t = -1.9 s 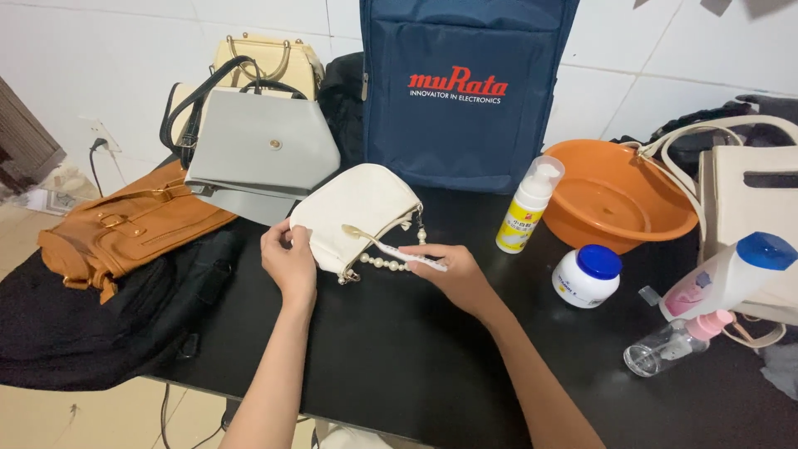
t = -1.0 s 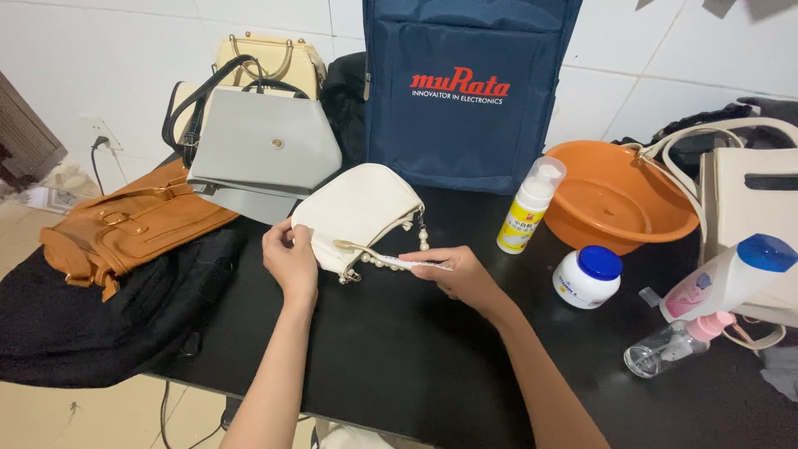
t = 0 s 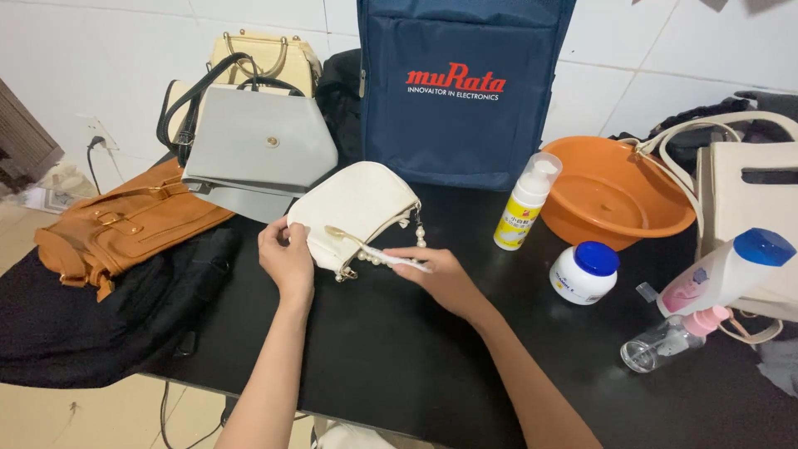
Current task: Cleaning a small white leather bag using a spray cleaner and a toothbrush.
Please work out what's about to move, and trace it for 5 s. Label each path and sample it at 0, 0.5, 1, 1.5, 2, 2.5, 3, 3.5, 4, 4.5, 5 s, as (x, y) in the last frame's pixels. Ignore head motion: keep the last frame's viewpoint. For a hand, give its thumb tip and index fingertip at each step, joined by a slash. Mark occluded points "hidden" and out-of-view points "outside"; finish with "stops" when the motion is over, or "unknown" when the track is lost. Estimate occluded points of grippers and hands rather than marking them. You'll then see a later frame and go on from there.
small white handbag with pearl strap: (350, 212) (351, 213) (367, 216) (379, 221) (384, 224) (385, 230) (382, 231) (370, 219) stops
white toothbrush: (377, 252) (409, 233) (424, 223) (386, 239) (404, 228) (445, 212) (403, 227) (375, 245) (424, 219) (378, 244) (375, 244)
left hand: (296, 233)/(295, 221) (298, 232)/(294, 220) (309, 233)/(307, 222) (318, 232)/(318, 222) (324, 234)/(322, 221) (327, 234)/(327, 220) (323, 233)/(322, 221) (314, 233)/(312, 224) stops
right hand: (394, 264)/(386, 249) (418, 251)/(414, 237) (430, 241)/(428, 228) (405, 265)/(395, 243) (413, 256)/(413, 240) (448, 239)/(452, 221) (419, 255)/(416, 232) (392, 273)/(384, 251) (430, 247)/(432, 227) (397, 269)/(391, 244) (390, 276)/(384, 248)

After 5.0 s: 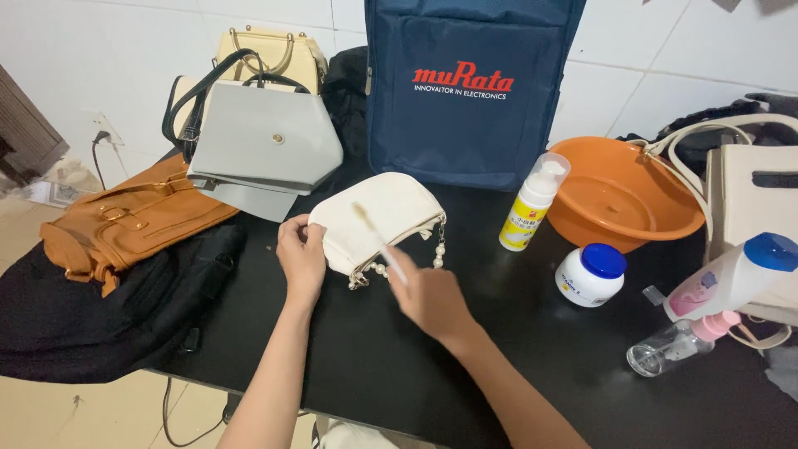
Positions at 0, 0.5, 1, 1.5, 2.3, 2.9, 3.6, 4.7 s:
white toothbrush: (380, 243) (434, 219) (363, 252) (425, 225) (432, 221) (377, 241) (364, 253) (395, 235)
right hand: (394, 275)/(389, 247) (441, 246)/(440, 225) (384, 281)/(375, 257) (433, 251)/(429, 231) (441, 247)/(439, 227) (400, 272)/(388, 247) (384, 283)/(375, 259) (415, 264)/(406, 243)

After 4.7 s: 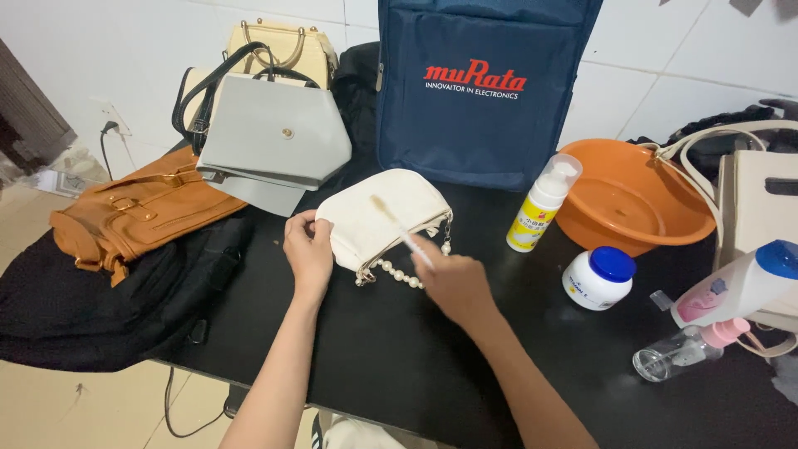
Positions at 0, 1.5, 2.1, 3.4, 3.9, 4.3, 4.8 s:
white toothbrush: (403, 232) (388, 226) (414, 218) (433, 219) (397, 235) (414, 225) (412, 229)
right hand: (423, 261)/(414, 240) (412, 259)/(406, 242) (437, 245)/(433, 231) (443, 243)/(441, 230) (414, 260)/(410, 245) (430, 247)/(428, 234) (423, 251)/(423, 239)

